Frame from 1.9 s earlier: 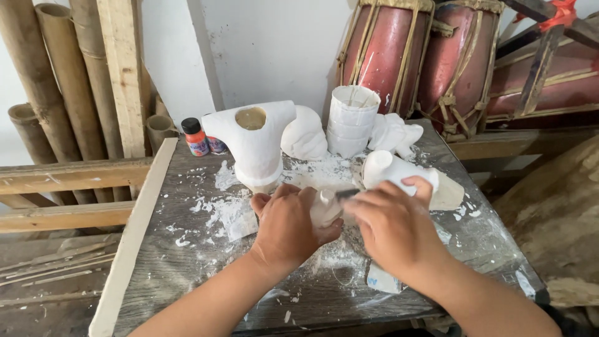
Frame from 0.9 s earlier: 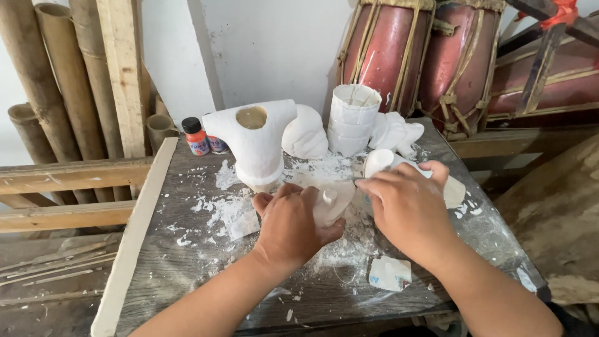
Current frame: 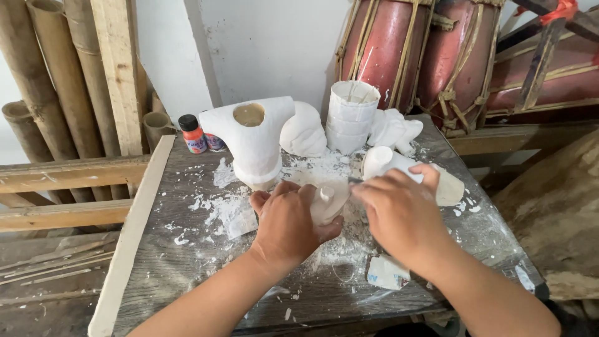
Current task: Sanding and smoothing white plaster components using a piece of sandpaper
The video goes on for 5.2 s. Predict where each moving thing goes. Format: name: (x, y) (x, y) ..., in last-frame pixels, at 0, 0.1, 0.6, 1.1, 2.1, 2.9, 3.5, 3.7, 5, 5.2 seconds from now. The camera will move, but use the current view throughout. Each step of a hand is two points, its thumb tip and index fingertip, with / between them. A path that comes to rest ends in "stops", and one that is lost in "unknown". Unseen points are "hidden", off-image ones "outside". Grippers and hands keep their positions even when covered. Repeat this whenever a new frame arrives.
small white plaster puppet head with neck peg: (328, 201) (322, 204) (324, 204) (328, 202) (326, 200) (334, 201) (340, 199) (342, 201) (334, 206) (333, 204)
dark grey sandpaper piece: (344, 195) (343, 195) (347, 193) hidden hidden (364, 166) (364, 168) (364, 168) (362, 162) (362, 161)
left hand: (337, 222)/(312, 202) (336, 221)/(311, 203) (336, 222)/(311, 203) (340, 229)/(312, 204) (334, 224)/(311, 204) (351, 230)/(326, 168) (345, 205)/(338, 182) (350, 210)/(346, 191) (341, 203)/(342, 179) (339, 201)/(338, 173)
right hand: (371, 200)/(354, 206) (359, 211)/(345, 218) (362, 211)/(347, 219) (363, 201)/(352, 191) (364, 211)/(348, 213) (372, 156)/(363, 151) (374, 159)/(364, 154) (375, 159)/(366, 154) (370, 158)/(362, 155) (370, 158)/(362, 154)

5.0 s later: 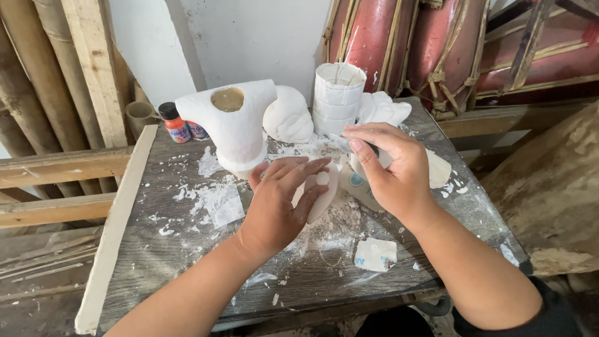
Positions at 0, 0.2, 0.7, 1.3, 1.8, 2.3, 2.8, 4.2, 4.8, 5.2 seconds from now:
dark grey sandpaper piece: (344, 144) (344, 143) (341, 142) (319, 159) (321, 181) (323, 167) (314, 170) (312, 171) (316, 179) (317, 181)
left hand: (325, 188)/(326, 163) (324, 186)/(322, 157) (324, 187)/(320, 153) (343, 206)/(322, 164) (341, 222)/(301, 156) (339, 219)/(295, 150) (343, 227)/(305, 153) (333, 219)/(299, 153) (340, 224)/(300, 151) (338, 224)/(302, 151)
right hand: (352, 140)/(345, 137) (352, 139)/(345, 136) (352, 140)/(343, 137) (330, 159)/(320, 158) (311, 186)/(301, 174) (317, 172)/(307, 167) (315, 179)/(300, 168) (316, 175)/(306, 172) (317, 180)/(303, 176) (318, 189)/(304, 181)

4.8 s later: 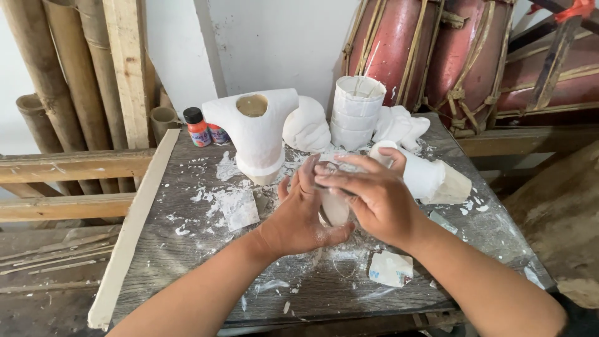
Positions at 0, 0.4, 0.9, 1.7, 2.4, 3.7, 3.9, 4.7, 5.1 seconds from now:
small white plaster puppet head with neck peg: (334, 204) (334, 206) (331, 199) (331, 195) (339, 203) (335, 197) (340, 216) (317, 180) (332, 183)
dark grey sandpaper piece: (335, 184) (336, 186) (340, 188) (346, 192) (355, 165) (381, 149) (368, 154) (325, 173) (348, 152)
left hand: (357, 231)/(319, 157) (356, 231)/(321, 157) (350, 227)/(344, 167) (351, 234)/(322, 163) (356, 251)/(331, 163) (358, 214)/(336, 167) (358, 250)/(345, 189) (347, 197)/(340, 180) (367, 202)/(347, 189)
right hand: (336, 185)/(321, 181) (337, 194)/(323, 186) (342, 202)/(326, 189) (362, 206)/(345, 204) (373, 163)/(356, 163) (372, 148)/(377, 146) (369, 152)/(375, 150) (329, 199)/(317, 185) (356, 167)/(341, 153)

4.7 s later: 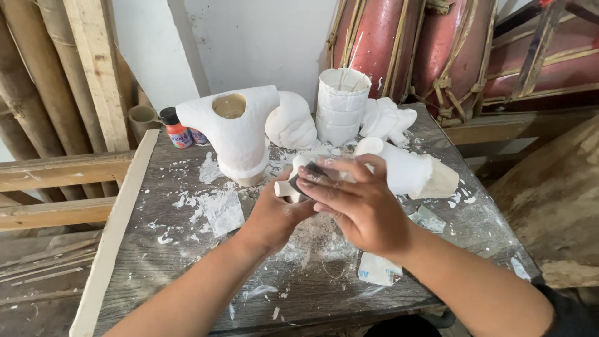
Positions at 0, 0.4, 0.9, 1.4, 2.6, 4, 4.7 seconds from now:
small white plaster puppet head with neck peg: (301, 183) (316, 187) (311, 186) (304, 180) (328, 195) (323, 197) (321, 195)
dark grey sandpaper piece: (308, 177) (331, 154) (322, 164) (307, 190) (338, 165) (334, 178) (358, 160)
left hand: (332, 200)/(325, 181) (352, 206)/(332, 192) (347, 204)/(329, 184) (342, 203)/(332, 177) (326, 216)/(293, 142) (316, 210)/(298, 148) (334, 223)/(290, 138)
right hand: (313, 204)/(300, 189) (340, 169)/(324, 155) (344, 173)/(323, 160) (320, 206)/(301, 207) (354, 162)/(339, 171) (347, 200)/(331, 196) (370, 145)/(359, 140)

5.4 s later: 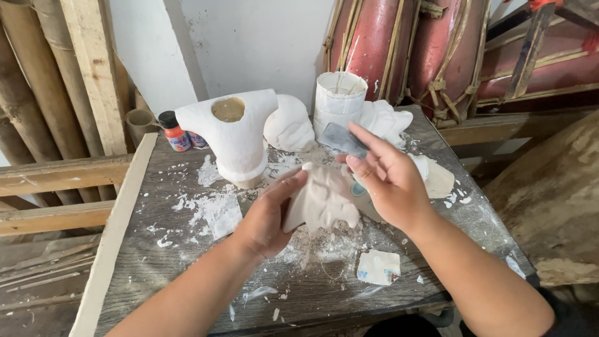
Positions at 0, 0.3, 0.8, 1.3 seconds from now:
small white plaster puppet head with neck peg: (320, 198) (300, 177) (326, 199) (316, 189)
dark grey sandpaper piece: (343, 141) (336, 138) (339, 130) (370, 149)
left hand: (306, 175)/(315, 169) (271, 151)/(300, 145) (340, 232)/(336, 185) (326, 210)/(309, 172)
right hand: (357, 165)/(352, 130) (328, 178)/(352, 132) (342, 208)/(356, 109) (377, 146)/(372, 160)

